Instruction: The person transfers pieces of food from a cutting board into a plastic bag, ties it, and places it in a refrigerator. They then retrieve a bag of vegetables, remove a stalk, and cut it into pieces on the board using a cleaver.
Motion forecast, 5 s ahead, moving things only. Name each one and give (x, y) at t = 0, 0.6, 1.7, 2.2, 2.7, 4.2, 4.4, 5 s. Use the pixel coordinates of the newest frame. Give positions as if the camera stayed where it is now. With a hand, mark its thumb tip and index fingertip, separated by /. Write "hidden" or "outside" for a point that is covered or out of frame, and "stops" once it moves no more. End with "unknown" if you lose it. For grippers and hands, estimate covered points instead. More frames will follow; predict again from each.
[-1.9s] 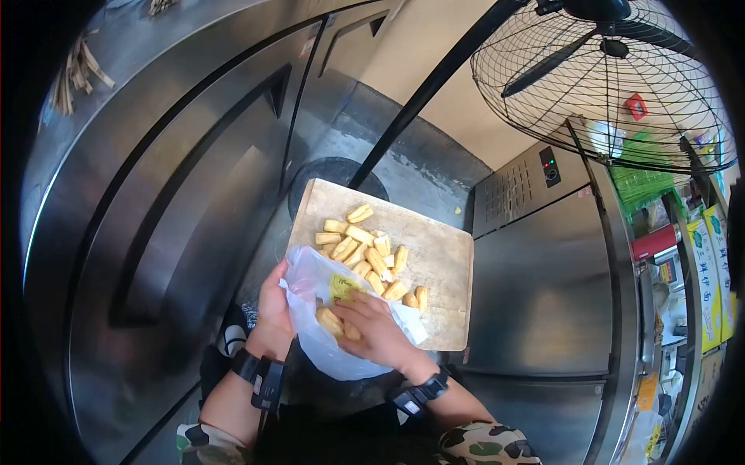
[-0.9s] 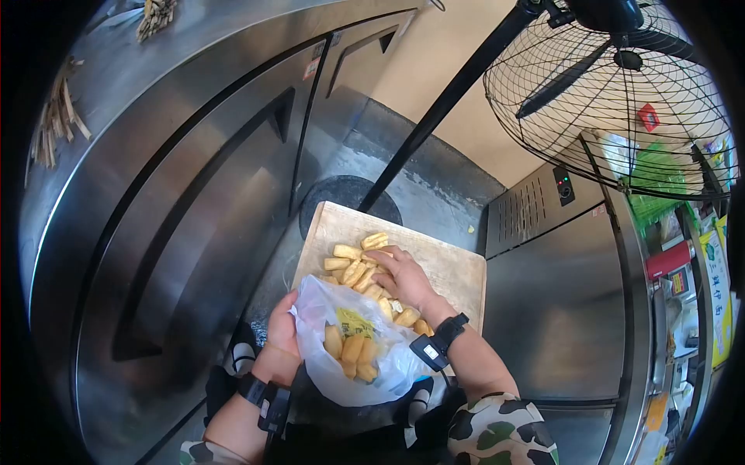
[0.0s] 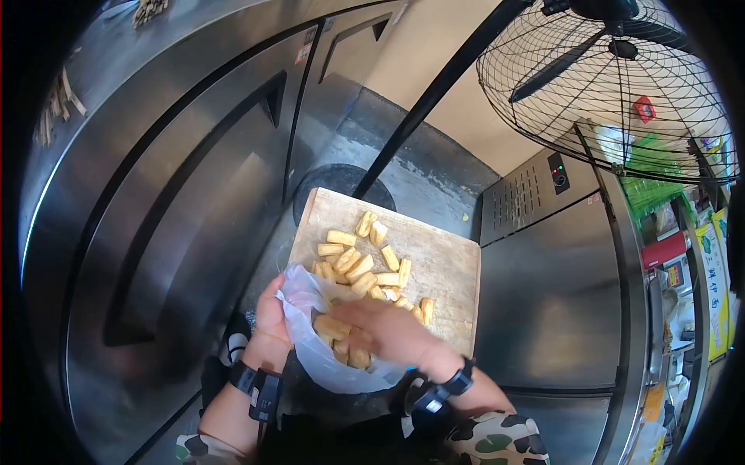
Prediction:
white plastic bag with yellow label: (331, 335) (338, 329) (322, 335) (322, 332) (324, 327) (322, 300) (322, 303) (310, 294)
handful of yellow food pieces: (372, 229) (368, 239) (340, 294) (339, 298) (324, 312) hidden hidden hidden
handful of yellow food pieces: (419, 315) (419, 315) (419, 315) (419, 315) (419, 315) (406, 307) (434, 298) (326, 287)
left hand: (281, 274)/(300, 272) (286, 266)/(302, 265) (289, 262)/(302, 262) (285, 261)/(302, 256) (280, 260)/(300, 256) (253, 256)/(271, 248) (254, 254)/(276, 245) (249, 253)/(270, 239)
right hand: (353, 338)/(335, 308) (375, 247)/(365, 232) (344, 302)/(341, 284) (344, 305)/(345, 289) (362, 336)/(371, 313) (409, 313)/(413, 292) (423, 308)/(437, 283) (352, 308)/(350, 260)

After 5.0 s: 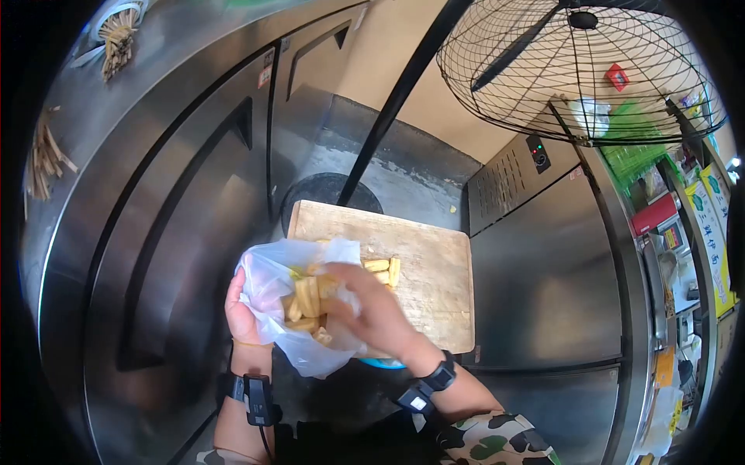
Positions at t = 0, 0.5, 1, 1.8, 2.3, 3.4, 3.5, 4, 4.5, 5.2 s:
white plastic bag with yellow label: (300, 302) (308, 302) (308, 304) (294, 305) (309, 293) (248, 303) (247, 302) (252, 304) (284, 299) (303, 290)
handful of yellow food pieces: (383, 271) (374, 268) (394, 285) (304, 303) (295, 305) hidden hidden hidden hidden hidden
left hand: (239, 271)/(256, 255) (242, 269)/(260, 256) (243, 271)/(259, 261) (232, 268)/(250, 254) (218, 267)/(235, 252) (184, 284)/(211, 262) (188, 282)/(218, 261) (206, 274)/(227, 265) (238, 279)/(258, 272) (284, 282)/(283, 250)
right hand: (340, 310)/(331, 265) (373, 308)/(360, 270) (397, 301)/(397, 276) (333, 304)/(333, 267) (412, 245)/(408, 239) (308, 300)/(303, 275) (312, 300)/(307, 277) (306, 302)/(295, 289) (360, 295)/(352, 282) (358, 336)/(361, 312)

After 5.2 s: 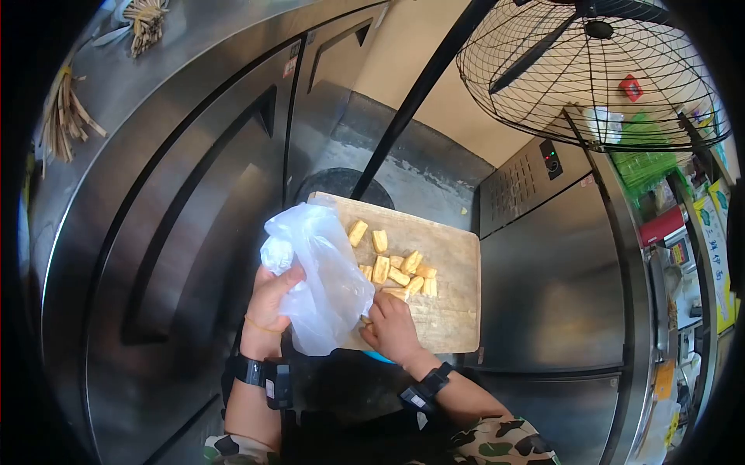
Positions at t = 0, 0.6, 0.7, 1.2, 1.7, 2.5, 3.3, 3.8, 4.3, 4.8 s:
white plastic bag with yellow label: (317, 277) (302, 273) (299, 273) (290, 273) (305, 270) (335, 270) (325, 273) (330, 274) (322, 268) (319, 272)
handful of yellow food pieces: (375, 312) (376, 294) (386, 287) (335, 295) (313, 303) (329, 283) hidden hidden hidden hidden
handful of yellow food pieces: (413, 274) (413, 274) (413, 274) (413, 274) (413, 274) (405, 271) (449, 272) (317, 266) (318, 262) (315, 267)
handful of yellow food pieces: (369, 237) (369, 237) (369, 237) (369, 237) (369, 237) hidden hidden hidden hidden (395, 279)
left hand: (298, 266)/(298, 237) (256, 252)/(274, 236) (253, 251)/(272, 235) (249, 260)/(262, 238) (255, 260)/(274, 239) (261, 252)/(279, 236) (250, 256)/(272, 240) (244, 255)/(262, 245) (233, 246)/(243, 247) (232, 253)/(238, 260)
right hand: (366, 328)/(370, 303) (370, 306)/(368, 291) (384, 297)/(382, 277) (328, 263)/(307, 266) (301, 266)/(284, 268) (390, 297)/(401, 255) (438, 281)/(451, 257) (326, 301)/(317, 269) (359, 251)/(356, 231) (379, 296)/(383, 276)

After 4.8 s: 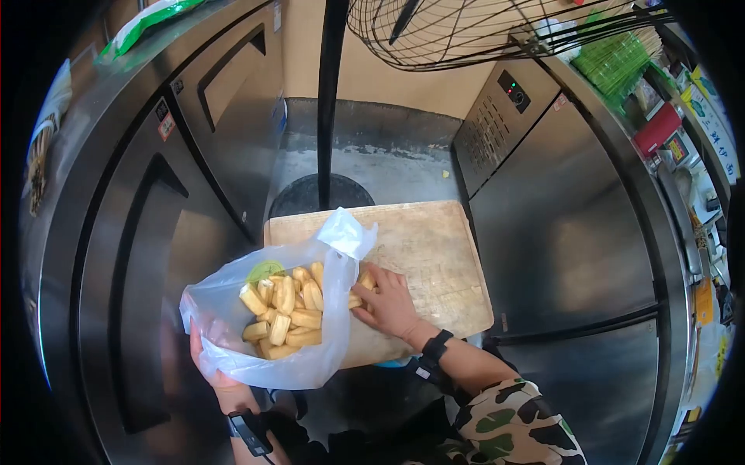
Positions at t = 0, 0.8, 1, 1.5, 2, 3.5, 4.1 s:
white plastic bag with yellow label: (279, 308) (272, 318) (279, 319) (317, 311) (383, 318) (427, 338) (424, 336)
handful of yellow food pieces: (362, 289) (247, 333) (210, 330) (225, 344) hidden hidden hidden
left hand: (191, 319)/(197, 325) (191, 317)/(203, 307) (193, 319)/(208, 297) (223, 345)/(215, 304) (267, 347)/(263, 338) (438, 311)/(419, 316) (446, 335)/(449, 327)
right hand: (359, 308)/(355, 286) (309, 307)/(291, 284) (276, 312)/(249, 276) (407, 254)/(393, 240) (470, 292)/(468, 266) (476, 330)/(487, 286) (442, 321)/(429, 324)

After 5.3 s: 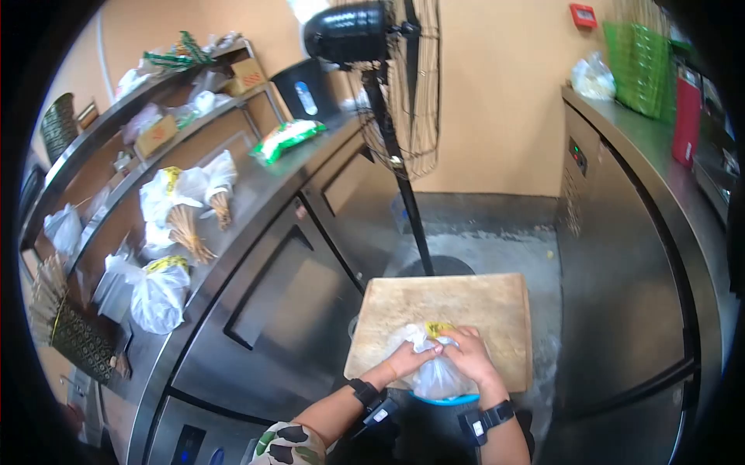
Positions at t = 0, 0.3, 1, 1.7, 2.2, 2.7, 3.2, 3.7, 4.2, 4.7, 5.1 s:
white plastic bag with yellow label: (433, 365) (432, 360) (439, 365) (450, 369) (273, 155) (283, 151) stops
left hand: (438, 348)/(442, 344) (428, 342)/(436, 339) (429, 343)/(432, 340) (428, 365)/(437, 359) (198, 137)/(203, 143) (92, 65)/(109, 46) (424, 333)/(433, 333) (387, 319)/(391, 319) (365, 321)/(369, 320) (375, 321)/(378, 320) (378, 322)/(381, 321)
right hand: (446, 344)/(445, 338) (440, 348)/(442, 350) (440, 347)/(436, 346) (480, 348)/(480, 346) (493, 356)/(494, 354) (471, 371)/(472, 367) (458, 386)/(457, 378) (493, 357)/(495, 354) (444, 368)/(443, 367) (467, 351)/(471, 339) (494, 356)/(501, 345)

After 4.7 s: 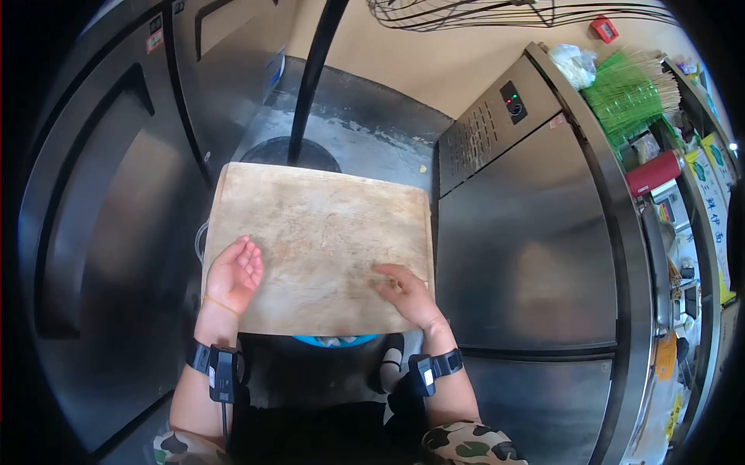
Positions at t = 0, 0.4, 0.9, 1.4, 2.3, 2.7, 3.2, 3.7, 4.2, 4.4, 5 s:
wooden cutting board: (320, 250) (320, 250) (319, 247) (317, 249) (311, 245) (315, 247) (319, 244) (308, 245) (296, 248) stops
left hand: (242, 240)/(245, 237) (247, 242)/(249, 237) (237, 241)/(239, 237) (249, 245)/(253, 242) (250, 244)/(252, 241) (187, 272)/(177, 263) (223, 293)/(207, 276) (205, 293)/(197, 273) (212, 316)/(211, 305) (228, 351)/(228, 335) (314, 330)/(310, 320)
right hand: (379, 289)/(380, 271) (403, 292)/(407, 277) (421, 287)/(440, 274) (416, 282)/(430, 281) (411, 301)/(428, 293) (369, 338)/(361, 343) (365, 323)/(353, 327) (347, 326)/(337, 330) (325, 331)/(313, 332) (319, 346)/(313, 349) (496, 363)/(518, 358)

